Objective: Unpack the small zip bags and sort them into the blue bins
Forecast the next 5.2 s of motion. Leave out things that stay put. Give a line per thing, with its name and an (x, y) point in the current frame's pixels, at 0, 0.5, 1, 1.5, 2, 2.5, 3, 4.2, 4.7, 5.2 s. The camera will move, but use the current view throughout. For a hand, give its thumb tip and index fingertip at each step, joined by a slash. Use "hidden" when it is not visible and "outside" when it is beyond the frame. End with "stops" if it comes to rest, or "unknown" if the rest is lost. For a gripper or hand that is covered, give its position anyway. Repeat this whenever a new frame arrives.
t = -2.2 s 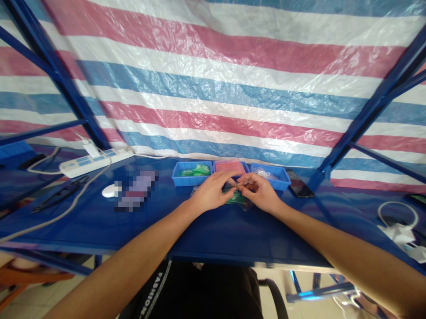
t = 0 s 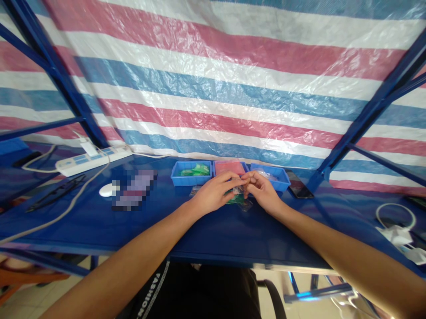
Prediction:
small clear zip bag: (242, 184) (238, 184) (238, 184) (239, 183) (241, 180) (238, 182) (238, 181) (256, 173) hidden hidden
small clear zip bag: (245, 206) (245, 206) (245, 206) (245, 206) (245, 206) (245, 206) (245, 206) (245, 206) (243, 195) (240, 185)
left hand: (237, 193)/(250, 183) (237, 186)/(240, 186) (237, 188)/(239, 186) (238, 191)/(247, 177) (236, 185)/(242, 182) (237, 184)/(239, 183) (236, 183)/(241, 170) (245, 216)/(252, 203) (245, 206)/(249, 206) (240, 189)/(246, 181)
right hand: (245, 187)/(244, 181) (241, 187)/(239, 182) (240, 187)/(241, 186) (243, 182)/(246, 186) (245, 180)/(244, 188) (242, 183)/(242, 184) (242, 185)/(242, 174) (250, 177)/(254, 171) (247, 179)/(247, 170) (243, 187)/(238, 180)

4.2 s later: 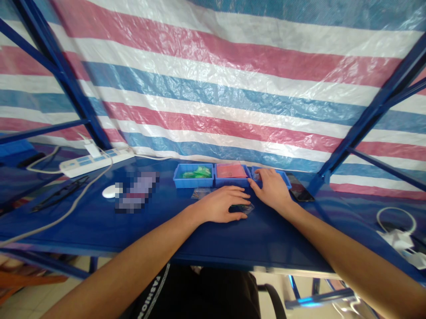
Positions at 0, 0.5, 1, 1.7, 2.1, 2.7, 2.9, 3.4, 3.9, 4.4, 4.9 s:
small clear zip bag: (247, 209) (244, 198) (242, 188) (240, 188) (241, 188) (238, 191) (240, 190) (241, 189) (243, 188) stops
left hand: (246, 219)/(254, 206) (246, 209)/(251, 209) (241, 192)/(247, 184) (237, 189)/(244, 177) (238, 193)/(246, 179) (236, 197)/(244, 182) (237, 195)/(242, 181) (239, 193)/(243, 179) (242, 192)/(244, 180) (242, 193)/(248, 182) (242, 195)/(249, 184)
right hand: (252, 179)/(255, 174) (248, 182)/(248, 173) (245, 189)/(240, 183) (242, 192)/(239, 186) (244, 191)/(242, 184) (241, 197)/(238, 189) (242, 195)/(239, 188) (242, 193)/(239, 187) (242, 196)/(240, 186) (244, 194)/(242, 184) (246, 194)/(243, 183)

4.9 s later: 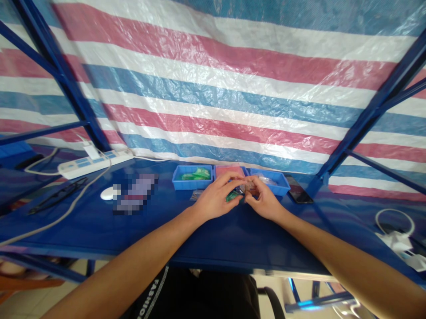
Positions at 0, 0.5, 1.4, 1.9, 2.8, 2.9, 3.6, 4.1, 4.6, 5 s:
small clear zip bag: (243, 189) (246, 188) (239, 185) (238, 188) (240, 191) (240, 191) (246, 178) (252, 175) hidden hidden
zip bag with green circuit board: (234, 198) (234, 198) (234, 198) (234, 198) (234, 198) (234, 198) (234, 198) (235, 202) (238, 195) (237, 188)
left hand: (241, 196)/(248, 186) (237, 197)/(248, 192) (236, 190)/(241, 175) (236, 193)/(241, 174) (238, 191)/(241, 176) (239, 192)/(241, 176) (237, 189)/(241, 185) (241, 210)/(245, 204) (240, 198)/(244, 196) (239, 193)/(242, 176)
right hand: (245, 196)/(242, 185) (241, 195)/(242, 184) (242, 189)/(242, 178) (240, 192)/(241, 183) (239, 195)/(241, 196) (239, 195)/(239, 195) (248, 180)/(244, 189) (255, 175)/(248, 186) (261, 171)/(251, 180) (241, 190)/(243, 190)

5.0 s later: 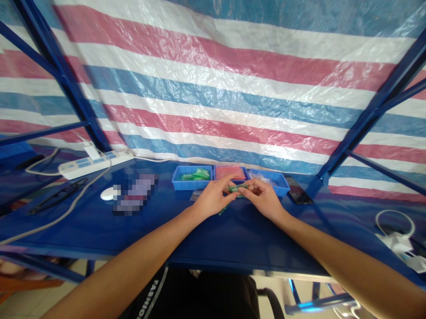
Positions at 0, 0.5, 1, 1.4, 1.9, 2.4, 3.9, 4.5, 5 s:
zip bag with green circuit board: (236, 189) (241, 187) (238, 188) (239, 188) (241, 185) (239, 184) (240, 181) (219, 162) (211, 168)
left hand: (239, 194)/(241, 177) (241, 198)/(247, 191) (240, 189)/(239, 185) (244, 198)/(244, 180) (237, 189)/(241, 185) (238, 188)/(238, 184) (236, 187)/(239, 170) (221, 173)/(223, 164) (218, 176)/(216, 170)
right hand: (241, 190)/(243, 190) (247, 182)/(253, 194) (245, 185)/(248, 199) (247, 183)/(250, 193) (248, 180)/(248, 190) (240, 192)/(241, 196) (245, 184)/(249, 193) (243, 187)/(240, 190) (242, 188)/(239, 191)

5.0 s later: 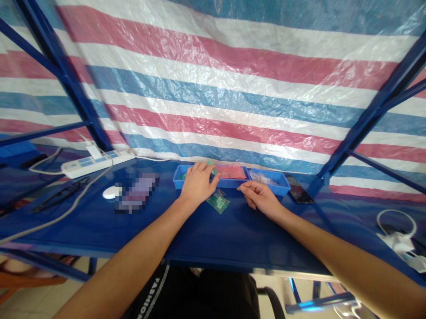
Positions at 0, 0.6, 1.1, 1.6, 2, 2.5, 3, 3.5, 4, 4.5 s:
zip bag with green circuit board: (211, 167) (214, 172) (216, 172) (212, 172) (208, 172) (204, 172) (199, 173) stops
zip bag with green circuit board: (218, 201) (218, 201) (218, 203) (218, 201) (219, 201) (221, 200) (228, 201) (230, 192) (234, 188) (240, 184)
left hand: (218, 175)/(217, 169) (220, 178)/(220, 171) (223, 181)/(221, 171) (216, 174)/(218, 173) (208, 173)/(214, 168) (208, 175)/(210, 174) (232, 188)/(234, 190) (232, 194)/(238, 187) (232, 191)/(238, 183) (233, 186)/(239, 180)
right hand: (242, 187)/(239, 190) (234, 213)/(227, 204) (233, 217)/(223, 212) (234, 216)/(225, 211) (234, 214)/(226, 211) (235, 211)/(226, 207) (237, 205)/(228, 204) (239, 198)/(231, 198) (241, 191)/(239, 188) (246, 182)/(250, 179)

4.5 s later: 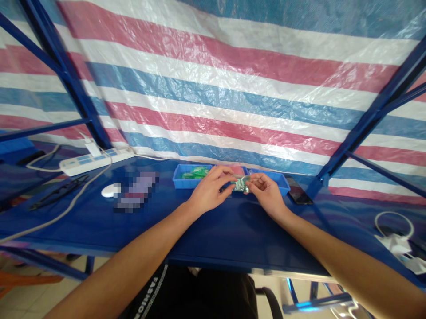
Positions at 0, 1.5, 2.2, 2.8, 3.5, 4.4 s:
left hand: (234, 186)/(240, 180) (238, 191)/(239, 169) (238, 192)/(243, 174) (237, 189)/(242, 185) (242, 203)/(249, 181) (240, 197)/(244, 174)
right hand: (247, 183)/(251, 179) (243, 189)/(243, 187) (241, 191)/(242, 183) (246, 186)/(241, 187) (248, 182)/(251, 196) (247, 182)/(248, 192)

